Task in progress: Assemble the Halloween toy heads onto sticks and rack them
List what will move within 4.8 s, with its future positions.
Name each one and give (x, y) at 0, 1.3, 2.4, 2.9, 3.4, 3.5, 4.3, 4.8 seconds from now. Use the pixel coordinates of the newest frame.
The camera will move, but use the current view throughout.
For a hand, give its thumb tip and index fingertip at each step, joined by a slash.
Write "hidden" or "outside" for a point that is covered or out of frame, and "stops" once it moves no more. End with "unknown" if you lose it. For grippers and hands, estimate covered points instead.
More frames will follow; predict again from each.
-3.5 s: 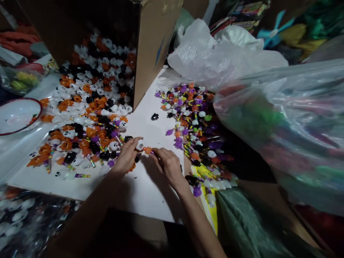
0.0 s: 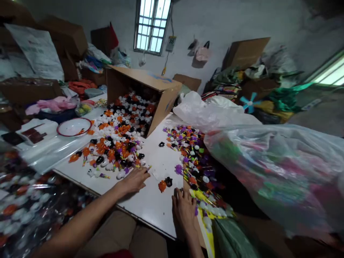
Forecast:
white ghost head: hidden hidden (149, 163) (157, 170) (169, 180) (167, 168) (152, 169) hidden
stick with purple collar: hidden hidden (167, 141) outside (295, 222) (189, 173) (158, 171) (141, 146)
left hand: (145, 184)/(150, 179) (144, 140)/(143, 136) (153, 167)/(152, 165) unknown
right hand: (178, 198)/(178, 191) (179, 184)/(179, 181) (170, 143)/(169, 143) outside/(336, 158) (255, 198)/(243, 187) (195, 186)/(192, 177) (164, 173)/(159, 171) (173, 168)/(171, 168)

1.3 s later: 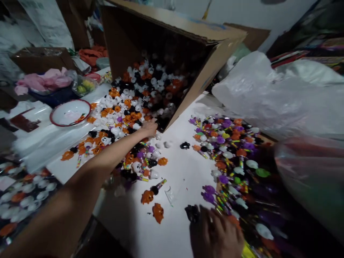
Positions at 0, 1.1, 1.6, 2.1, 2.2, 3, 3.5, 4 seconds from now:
white ghost head: hidden (163, 182) (173, 212) outside outside (164, 202) hidden hidden
stick with purple collar: hidden (199, 145) hidden hidden outside (175, 216) (150, 160) hidden
left hand: (160, 135)/(159, 128) (167, 191)/(167, 183) unknown
right hand: (208, 220)/(208, 210) (203, 150)/(201, 149) unknown

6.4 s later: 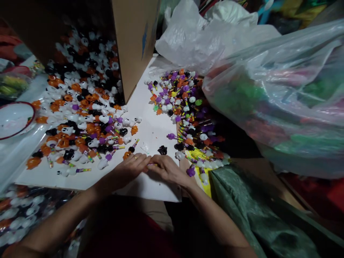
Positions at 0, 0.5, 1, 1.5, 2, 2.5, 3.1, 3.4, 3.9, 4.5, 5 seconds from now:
stick with orange collar: (149, 164) (146, 158) (139, 160) hidden hidden hidden hidden hidden hidden hidden hidden
white ghost head: (138, 120) (138, 120) (138, 120) (140, 131) (143, 145) hidden hidden hidden hidden hidden hidden
stick with purple collar: (172, 136) (172, 136) (172, 136) (169, 134) (152, 144) (118, 140) hidden hidden hidden hidden hidden
orange pumpkin head: (134, 130) (134, 130) (134, 130) (134, 130) (134, 130) (134, 130) (134, 131) (136, 135) (139, 146) (141, 158) (134, 160)
stick with purple collar: hidden hidden hidden hidden hidden hidden hidden (159, 113) (148, 145) (150, 156) (143, 157)
stick with green collar: (156, 108) (156, 108) (156, 108) (156, 108) (156, 108) (156, 108) (157, 105) (150, 123) stops
left hand: (140, 165)/(150, 155) (142, 165)/(142, 148) (130, 172)/(140, 163) (141, 119)/(143, 119) (146, 149)/(151, 139) (114, 146)/(124, 137) (138, 132)/(136, 127) (135, 133)/(135, 129) (139, 148)/(141, 140) (143, 162)/(145, 154) (138, 165)/(139, 157)
right hand: (146, 162)/(147, 167) (149, 161)/(145, 156) (139, 166)/(138, 172) (174, 135)/(172, 136) (157, 146)/(153, 143) (149, 150)/(147, 152) (160, 107)/(159, 105) (161, 123)/(160, 123) (158, 147)/(151, 143) (153, 160)/(149, 157) (145, 159)/(143, 156)

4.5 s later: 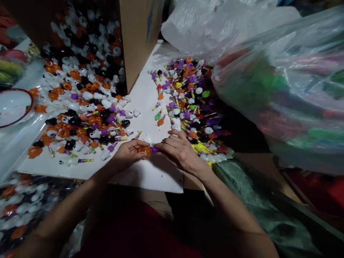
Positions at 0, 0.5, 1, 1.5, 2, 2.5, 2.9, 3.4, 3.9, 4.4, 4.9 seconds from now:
orange pumpkin head: (145, 150) (137, 153) (136, 151) (135, 149) hidden hidden hidden hidden hidden hidden hidden
stick with purple collar: (154, 149) (147, 149) (151, 155) (144, 146) hidden hidden hidden hidden hidden hidden hidden
white ghost head: hidden hidden hidden (136, 114) (136, 114) (141, 117) (146, 119) (144, 140) hidden hidden hidden
stick with orange collar: (161, 121) (161, 121) (161, 121) (161, 121) (161, 121) (160, 121) (157, 117) (154, 138) (144, 155) hidden hidden
stick with green collar: (158, 116) (158, 116) (158, 116) (158, 116) (158, 116) (158, 116) (158, 116) (158, 116) (158, 116) (149, 111) (144, 133)
left hand: (147, 154)/(149, 147) (142, 157)/(142, 150) (140, 163)/(150, 153) (141, 152)/(139, 144) (142, 166)/(153, 159) (127, 110)/(129, 110) (147, 125)/(148, 116) (142, 140)/(146, 133) (130, 155)/(142, 147) (140, 97)/(137, 98) (133, 120)/(132, 119)
right hand: (158, 153)/(153, 149) (150, 152)/(147, 149) (147, 157)/(146, 160) (148, 151)/(146, 146) (148, 164)/(147, 168) (165, 120)/(163, 119) (159, 122)/(158, 122) (161, 141)/(155, 136) (147, 147)/(142, 157) (156, 113)/(152, 112) (150, 137)/(150, 136)

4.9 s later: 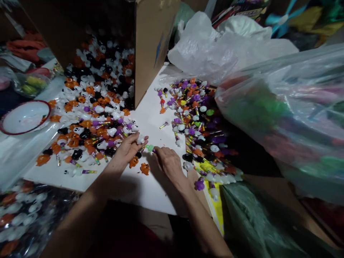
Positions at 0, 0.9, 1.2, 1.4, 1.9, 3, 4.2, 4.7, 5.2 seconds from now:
stick with green collar: (150, 148) (87, 117) (87, 117) (87, 117) (87, 117) (87, 117) (87, 117) (87, 117) hidden
white ghost head: hidden hidden hidden (140, 120) (146, 140) hidden hidden hidden hidden
stick with white collar: (163, 126) (148, 120) (148, 123) (153, 132) (153, 143) hidden hidden hidden hidden
orange pumpkin head: hidden hidden hidden hidden (128, 112) hidden (149, 148) (147, 156) (139, 150)
stick with white collar: hidden hidden hidden hidden hidden (171, 141) (157, 150) (156, 157) (173, 161)
left hand: (140, 135)/(139, 133) (125, 115)/(125, 111) (140, 120)/(140, 117) (143, 117)/(142, 116) (149, 139)/(146, 135) (135, 117)/(134, 114) (149, 146)/(144, 142) (153, 155)/(151, 157) (142, 141)/(143, 147)
right hand: (155, 153)/(155, 151) (153, 119)/(154, 120) (151, 124)/(152, 124) (156, 135)/(155, 135) (156, 148)/(154, 149) (174, 139)/(174, 138) (159, 153)/(157, 150) (161, 158)/(158, 155) (172, 162)/(166, 161)

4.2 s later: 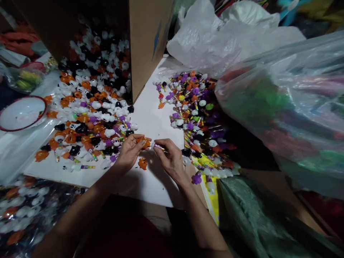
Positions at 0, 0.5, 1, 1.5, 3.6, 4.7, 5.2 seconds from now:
orange pumpkin head: (146, 143) (144, 151) (136, 144) (146, 152) (118, 160) (141, 171) hidden
stick with white collar: (153, 144) (153, 151) (169, 155) (151, 154) hidden hidden hidden
left hand: (145, 140)/(141, 137) (150, 150)/(148, 152) (139, 136)/(140, 142) (145, 147)/(148, 145) (119, 161)/(123, 157) (141, 177)/(145, 169) (119, 109)/(121, 102)
right hand: (156, 147)/(153, 145) (158, 153)/(155, 150) (167, 156)/(162, 155) (153, 156)/(150, 153) unknown

